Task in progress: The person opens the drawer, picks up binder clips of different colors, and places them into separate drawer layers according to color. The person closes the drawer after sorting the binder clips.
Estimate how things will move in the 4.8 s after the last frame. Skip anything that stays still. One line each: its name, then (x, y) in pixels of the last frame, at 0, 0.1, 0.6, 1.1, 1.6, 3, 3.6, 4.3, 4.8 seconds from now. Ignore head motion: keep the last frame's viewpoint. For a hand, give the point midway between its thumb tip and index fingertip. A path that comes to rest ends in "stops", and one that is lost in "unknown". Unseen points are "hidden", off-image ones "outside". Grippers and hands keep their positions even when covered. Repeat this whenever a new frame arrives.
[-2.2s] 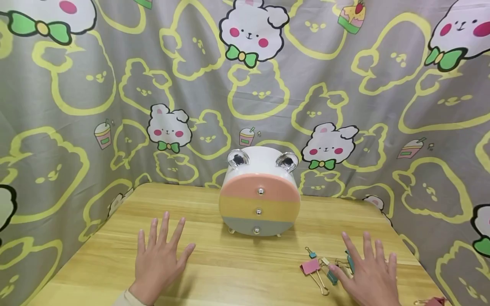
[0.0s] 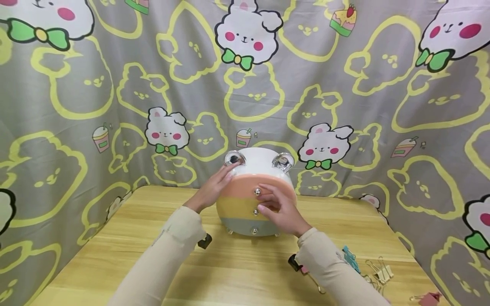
peach-pink drawer with silver knob: (256, 189) (256, 189) (256, 188) (256, 189) (257, 191) (259, 201) (261, 206) stops
round white drawer organizer with clear ears: (256, 191) (256, 191) (256, 191) (256, 191) (257, 192) (259, 196) stops
left hand: (235, 168) (237, 167) (240, 166) (242, 168) (241, 170) (238, 182) (240, 187) (241, 184) (241, 183)
right hand: (258, 197) (257, 196) (255, 194) (255, 196) (255, 199) (257, 212) (259, 220) (258, 227) (258, 226)

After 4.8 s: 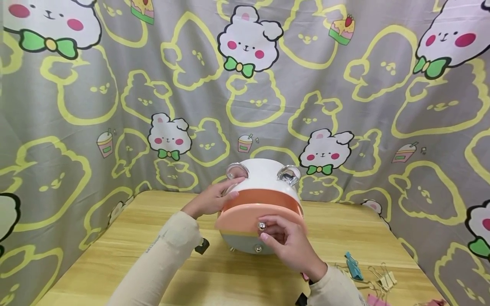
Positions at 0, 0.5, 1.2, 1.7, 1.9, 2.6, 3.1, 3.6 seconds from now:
right hand: (259, 230) (261, 231) (263, 240) (263, 243) (264, 244) (279, 242) (320, 250) (347, 254)

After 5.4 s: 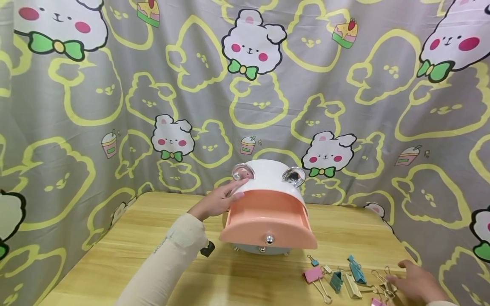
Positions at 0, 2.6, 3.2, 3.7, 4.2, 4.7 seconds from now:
pink binder clip: hidden (404, 270) (390, 260) (376, 250) (366, 242) (357, 235)

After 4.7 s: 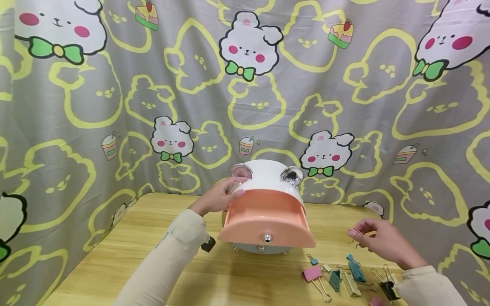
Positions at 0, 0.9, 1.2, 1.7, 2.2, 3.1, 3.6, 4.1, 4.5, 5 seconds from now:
pink binder clip: (354, 233) (336, 218) (330, 213) (320, 208) (308, 207) (292, 216) stops
right hand: (352, 235) (333, 220) (327, 215) (318, 212) (307, 210) (295, 208) (302, 209) (311, 216) (314, 226) (311, 248)

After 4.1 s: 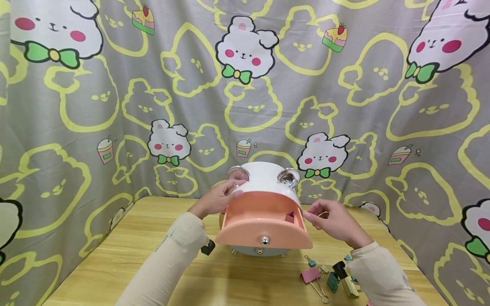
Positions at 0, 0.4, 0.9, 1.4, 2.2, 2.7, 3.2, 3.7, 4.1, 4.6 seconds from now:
pink binder clip: (310, 275) (310, 275) (310, 275) (310, 275) (306, 275) (307, 275) (307, 272) (307, 267) (307, 261) (309, 253)
right hand: (308, 217) (311, 228) (309, 249) (305, 266) (307, 279) (307, 279) (309, 277) (310, 272) (308, 267) (308, 259)

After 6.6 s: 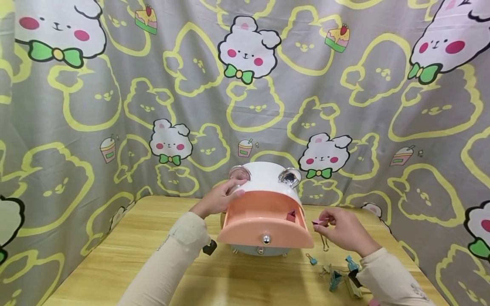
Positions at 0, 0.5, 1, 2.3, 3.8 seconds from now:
pink binder clip: (318, 222) (320, 215) (319, 205) (299, 191) (274, 185)
right hand: (318, 228) (319, 219) (318, 211) (300, 196) (274, 192)

